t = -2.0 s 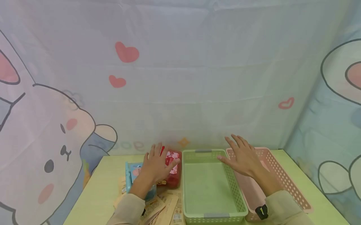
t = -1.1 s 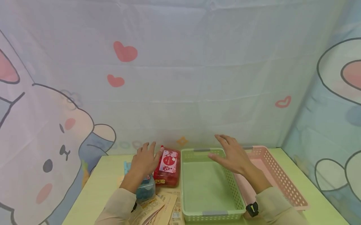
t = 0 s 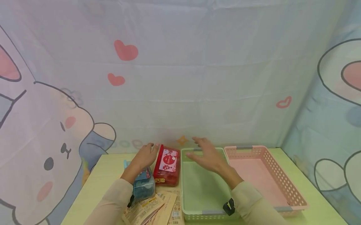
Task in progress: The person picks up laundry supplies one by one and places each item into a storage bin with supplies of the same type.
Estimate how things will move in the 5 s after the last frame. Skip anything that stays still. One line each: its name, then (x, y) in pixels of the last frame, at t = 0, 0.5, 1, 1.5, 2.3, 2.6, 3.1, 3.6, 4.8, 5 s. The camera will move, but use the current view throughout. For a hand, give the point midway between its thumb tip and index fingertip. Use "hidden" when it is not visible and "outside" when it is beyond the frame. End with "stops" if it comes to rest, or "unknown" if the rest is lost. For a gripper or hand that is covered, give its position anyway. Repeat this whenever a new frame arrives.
left hand: (156, 143) (158, 141) (157, 142) (157, 144) (164, 147) (164, 147) (165, 148) (165, 148) (166, 146) (165, 144)
right hand: (188, 143) (178, 143) (169, 147) (160, 153) (159, 160) (159, 163) (159, 164) (159, 164) (163, 158) (163, 156)

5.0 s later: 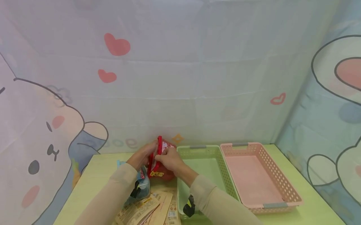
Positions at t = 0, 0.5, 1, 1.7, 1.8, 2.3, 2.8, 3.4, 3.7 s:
red lidded laundry pod box: (162, 160) (160, 156) (158, 153) (160, 154) (160, 154) (166, 151) (175, 151) (187, 150) (191, 150)
left hand: (160, 143) (154, 140) (147, 136) (147, 135) (147, 134) (150, 134) (157, 136) (169, 140) (173, 144)
right hand: (159, 156) (163, 152) (167, 150) (170, 148) (171, 148) (178, 142) (188, 141) (202, 141) (206, 140)

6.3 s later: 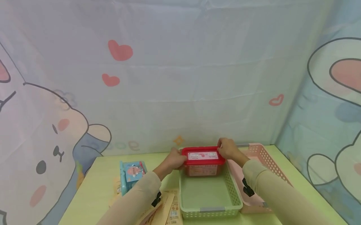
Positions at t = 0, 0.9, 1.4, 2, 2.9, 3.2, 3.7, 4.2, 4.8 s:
right hand: (215, 146) (214, 148) (214, 148) (214, 149) (213, 149) (213, 149) (215, 148) (213, 146) (206, 146)

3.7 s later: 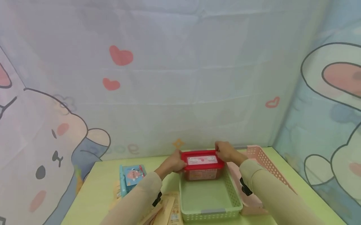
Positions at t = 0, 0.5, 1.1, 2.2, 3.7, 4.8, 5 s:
left hand: (184, 156) (182, 155) (178, 155) (160, 152) (124, 147) (126, 163) (125, 163)
right hand: (214, 150) (212, 148) (205, 148) (192, 150) (172, 161) (154, 166) (151, 168)

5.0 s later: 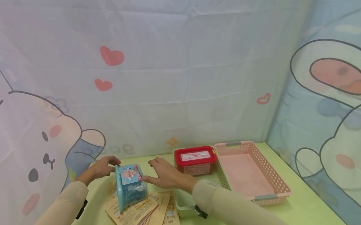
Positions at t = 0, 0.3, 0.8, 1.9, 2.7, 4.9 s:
blue lidded laundry pod box: (131, 186) (131, 186) (131, 185) (131, 183) (130, 182) (134, 179)
right hand: (146, 167) (140, 172) (134, 178) (131, 188) (131, 183) (133, 185)

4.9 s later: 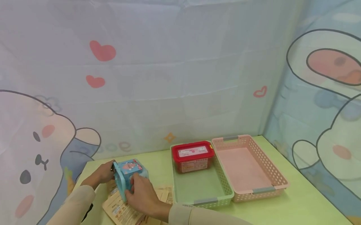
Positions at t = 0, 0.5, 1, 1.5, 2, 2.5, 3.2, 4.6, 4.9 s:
blue lidded laundry pod box: (130, 178) (132, 177) (132, 176) (132, 174) (134, 167) (137, 160) (139, 156) (147, 152) (149, 151)
right hand: (130, 183) (134, 179) (137, 176) (141, 170) (148, 161) (153, 155) (158, 153) (167, 145) (170, 143)

